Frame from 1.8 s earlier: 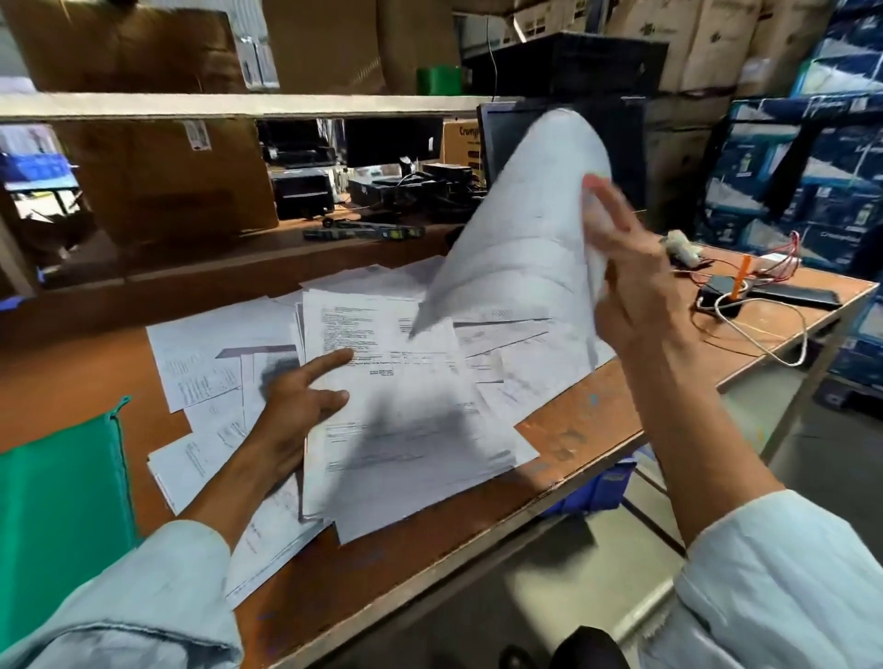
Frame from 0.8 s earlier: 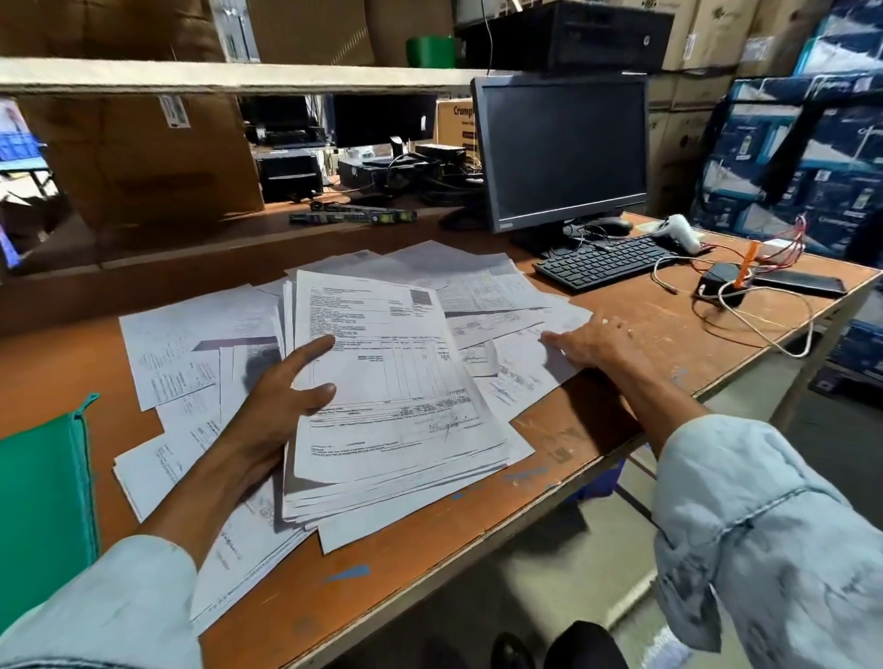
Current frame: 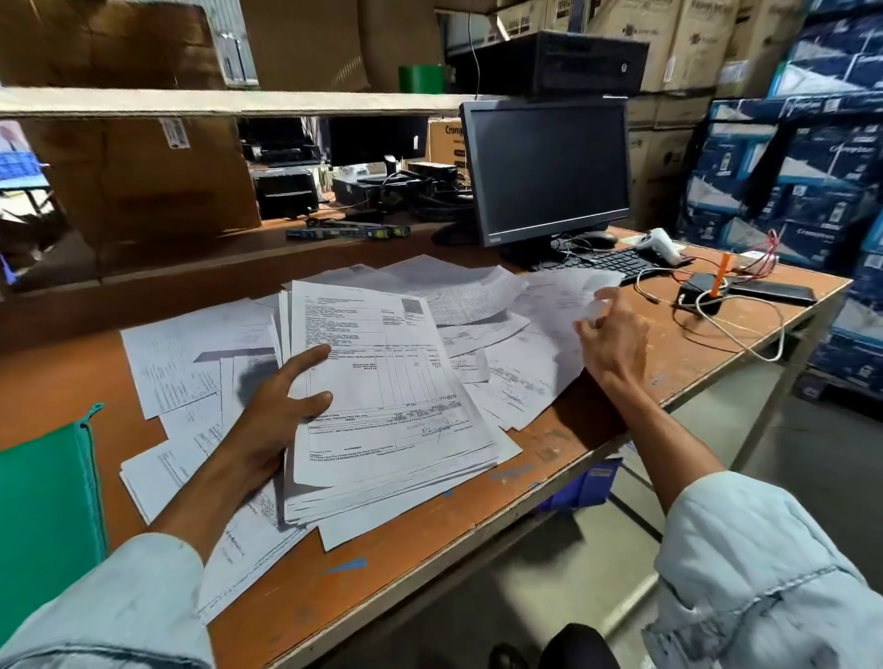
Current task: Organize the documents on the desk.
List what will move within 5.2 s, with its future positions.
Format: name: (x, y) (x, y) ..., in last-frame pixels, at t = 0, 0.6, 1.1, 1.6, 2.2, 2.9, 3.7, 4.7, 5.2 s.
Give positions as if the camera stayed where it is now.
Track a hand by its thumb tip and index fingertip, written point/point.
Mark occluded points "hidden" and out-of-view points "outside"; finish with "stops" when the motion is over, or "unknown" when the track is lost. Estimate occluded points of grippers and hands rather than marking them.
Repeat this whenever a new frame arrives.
stack of printed documents: (379, 403) (382, 400) (378, 410) (383, 414) (380, 413) (370, 414) (357, 403) (331, 393) (344, 395)
white invoice sheet: (552, 324) (544, 239) (385, 396) (389, 403) (388, 411) hidden hidden hidden hidden
white invoice sheet: (513, 389) (513, 389) (513, 389) (548, 358) (542, 258) (372, 372) (356, 355) (330, 356) (356, 357)
sheet with table and QR code: hidden hidden hidden hidden hidden hidden (483, 356) (497, 369) (501, 369)
left hand: (332, 396)/(333, 347) (332, 392)/(335, 345) (318, 359)/(336, 355) (341, 388)/(330, 354) (337, 389)/(305, 332) (314, 358)/(332, 354) (305, 391)/(305, 350) (286, 385)/(285, 346) (294, 384)/(293, 346)
right hand: (579, 322)/(599, 293) (582, 225)/(606, 187) (415, 346)/(417, 329) (564, 337)/(610, 339) (576, 217)/(570, 203) (422, 348)/(410, 333) (456, 322)/(470, 307) (476, 364)/(482, 343) (520, 349)/(555, 333)

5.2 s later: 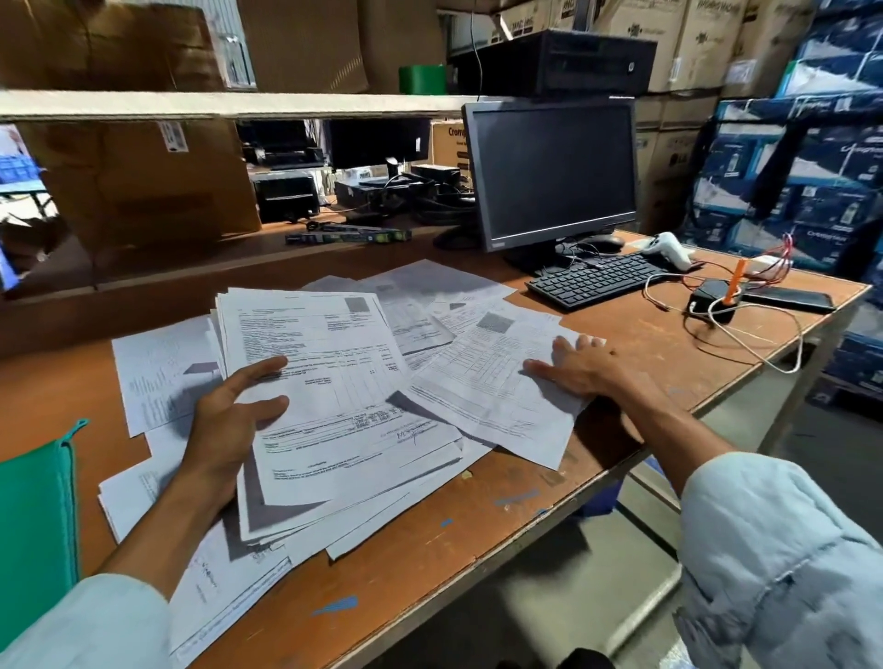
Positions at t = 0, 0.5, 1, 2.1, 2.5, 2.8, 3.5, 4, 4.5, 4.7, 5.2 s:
sheet with table and QR code: (504, 379) (505, 394) (493, 402) (345, 382) (330, 377) (331, 388) (332, 396) hidden hidden hidden hidden
white invoice sheet: hidden hidden hidden hidden (444, 366) (437, 367) (454, 268) (352, 398) stops
printed form with QR code: hidden hidden hidden (488, 337) (488, 337) (488, 337) (488, 337) (488, 337) (488, 337) (488, 329) (487, 310)
left hand: (285, 400)/(285, 359) (294, 403)/(296, 361) (297, 405)/(288, 356) (248, 356)/(289, 367) (294, 395)/(242, 337) (291, 400)/(241, 334) (286, 399)/(275, 355) (253, 361)/(276, 353) (290, 389)/(243, 325) (285, 386)/(285, 352) (285, 385)/(285, 352)
right hand: (524, 361)/(560, 342) (516, 373)/(520, 332) (499, 388)/(518, 362) (385, 369)/(373, 358) (407, 332)/(413, 327) (421, 342)/(416, 341) (463, 287)/(454, 261) (402, 386)/(387, 368) (458, 328)/(479, 322) (493, 331)/(543, 317) (507, 332)/(494, 288)

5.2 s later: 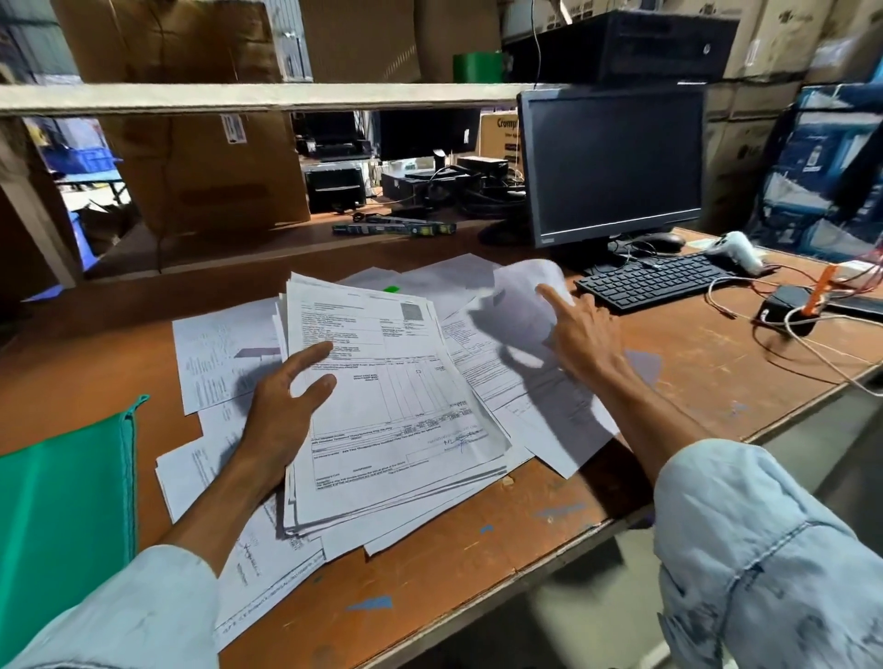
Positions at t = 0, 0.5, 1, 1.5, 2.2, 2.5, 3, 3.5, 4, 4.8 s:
stack of printed documents: (386, 407) (390, 406) (391, 417) (391, 425) (388, 430) (390, 430) (393, 428) (389, 423) (392, 423) (385, 428)
printed form with QR code: (541, 310) (532, 319) (438, 245) (371, 427) (381, 413) (388, 415) (385, 416) (388, 411) (391, 409) (335, 416)
stamped sheet with green sticker: (538, 393) (538, 393) (538, 393) (538, 393) (550, 389) (543, 346) (543, 352) (581, 223) (557, 266) (418, 248)
left hand: (329, 375)/(331, 343) (330, 376)/(331, 341) (341, 390)/(331, 345) (333, 375)/(334, 357) (341, 384)/(336, 361) (350, 397)/(302, 331) (351, 396)/(297, 327) (351, 396)/(304, 327) (351, 396)/(306, 327) (349, 366)/(317, 311)
right hand: (555, 333)/(543, 286) (604, 280)/(593, 266) (553, 214)/(555, 190) (426, 371)/(423, 344) (579, 399)/(604, 371) (623, 315)/(592, 306) (597, 405)/(574, 357) (615, 346)/(606, 325) (620, 307)/(593, 299) (409, 148)/(352, 139)

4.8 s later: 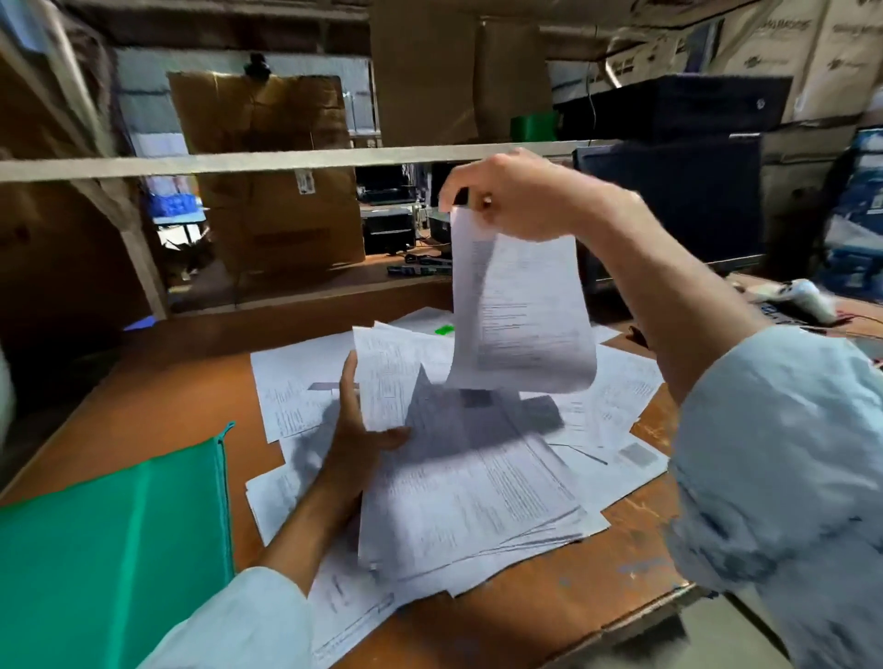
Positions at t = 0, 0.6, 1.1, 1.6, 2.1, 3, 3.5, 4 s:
stack of printed documents: (455, 466) (441, 461) (448, 459) (448, 440) (455, 446) (452, 441) (439, 435) (445, 436)
printed form with QR code: (455, 455) (420, 455) hidden hidden hidden hidden hidden hidden
stamped sheet with green sticker: (517, 303) (517, 404) (455, 434) (475, 430) (484, 433) (460, 431) (449, 426) (463, 435)
left hand: (423, 404)/(395, 351) (394, 391)/(410, 380) (410, 417)/(373, 355) (406, 387)/(379, 349) (419, 428)/(397, 373) (395, 422)/(396, 374) (384, 419)/(380, 373) (393, 420)/(393, 373)
right hand: (491, 209)/(441, 201) (467, 272)/(441, 286) (411, 323)/(401, 294) (498, 384)/(487, 347) (494, 382)/(492, 351) (572, 390)/(565, 386) (554, 409)/(545, 417) (624, 416)/(650, 421)

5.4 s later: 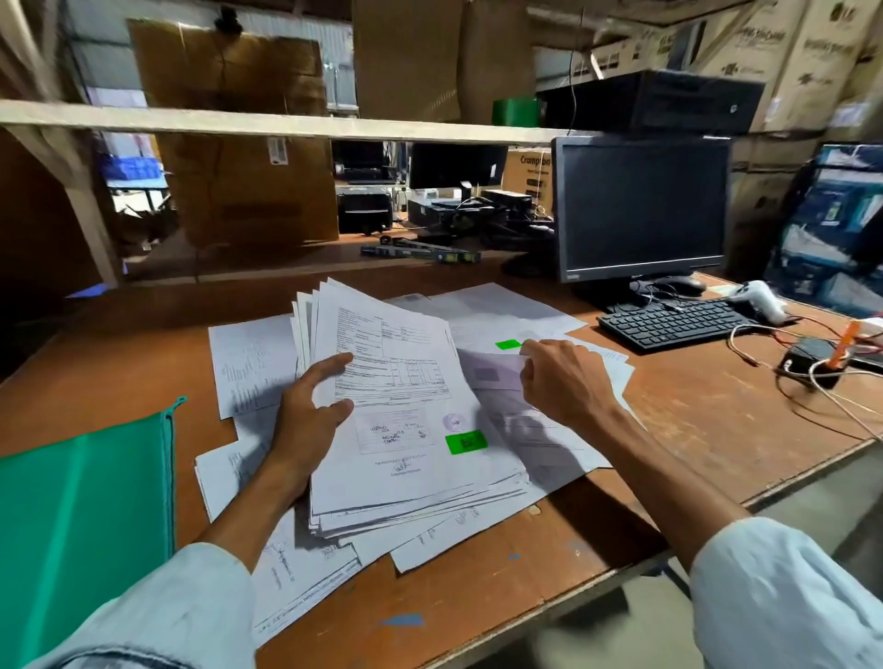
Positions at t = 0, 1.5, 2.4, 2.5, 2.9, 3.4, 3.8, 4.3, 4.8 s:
stack of printed documents: (404, 417) (406, 432) (408, 431) (409, 430) (408, 430) (383, 412) (414, 432) (417, 424) (411, 428)
stamped sheet with green sticker: (407, 400) (401, 418) hidden hidden hidden hidden hidden hidden hidden
sheet with green sticker and QR code: (531, 372) (529, 271) (403, 391) (403, 391) (405, 392) (370, 312) hidden hidden hidden
tabular invoice with QR code: hidden hidden (504, 361) (504, 358) (547, 296) (453, 448) (409, 405) stops
left hand: (350, 402)/(352, 355) (348, 402)/(353, 357) (352, 398)/(350, 359) (352, 399)/(350, 358) (352, 399)/(348, 361) (358, 378)/(364, 365) (331, 362)/(362, 365) (362, 396)/(334, 334) (351, 396)/(355, 347)
right hand: (535, 361)/(535, 368) (606, 286)/(605, 265) (505, 380)/(529, 340) (503, 378)/(511, 344) (585, 307)/(605, 259) (481, 359)/(475, 349) (449, 344)/(447, 321) (534, 368)/(549, 367) (584, 390)/(621, 382)

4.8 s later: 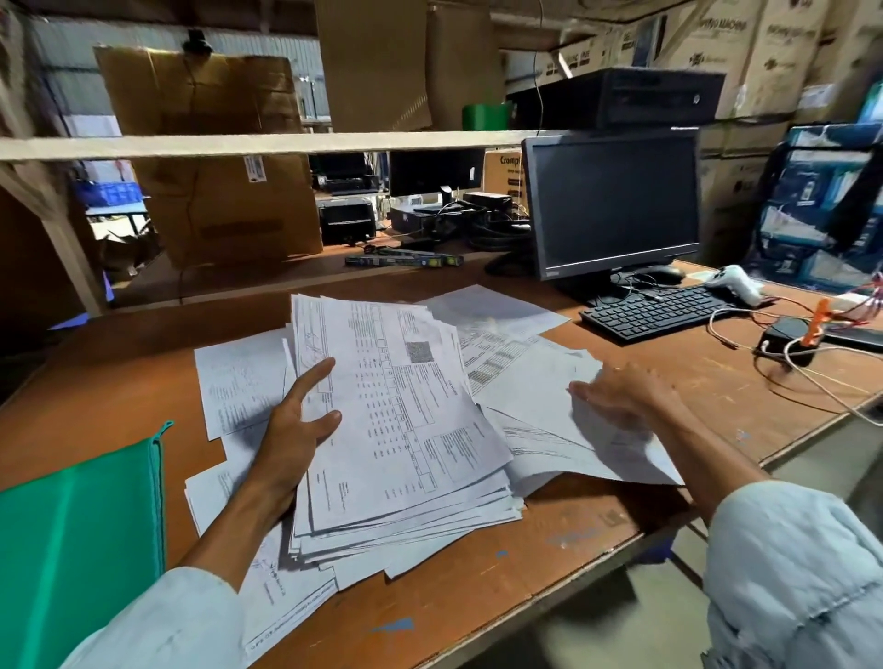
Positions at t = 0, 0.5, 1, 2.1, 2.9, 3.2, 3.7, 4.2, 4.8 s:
stack of printed documents: (397, 435) (397, 432) (398, 435) (399, 433) (387, 464) (403, 458) (400, 442) stops
tabular invoice with QR code: (393, 407) (394, 404) (395, 403) (384, 408) (367, 494) (390, 495) (398, 519) (411, 528) (409, 529)
off-white sheet with small table: (552, 389) (556, 392) (532, 377) (499, 347) (362, 383) (364, 382) (382, 395) (387, 400) (388, 411)
left hand: (336, 407)/(336, 358) (338, 407)/(338, 357) (338, 407)/(336, 357) (338, 410)/(350, 376) (332, 386)/(345, 384) (350, 414)/(325, 363) (354, 406)/(322, 352) (341, 389)/(309, 342) (355, 415)/(337, 362)
right hand: (568, 384)/(604, 373) (624, 380)/(608, 345) (591, 344)/(585, 333) (510, 386)/(497, 363) (406, 446)/(413, 418) (462, 370)/(492, 336) (470, 407)/(461, 347) (441, 383)/(444, 335) (459, 367)/(487, 324)

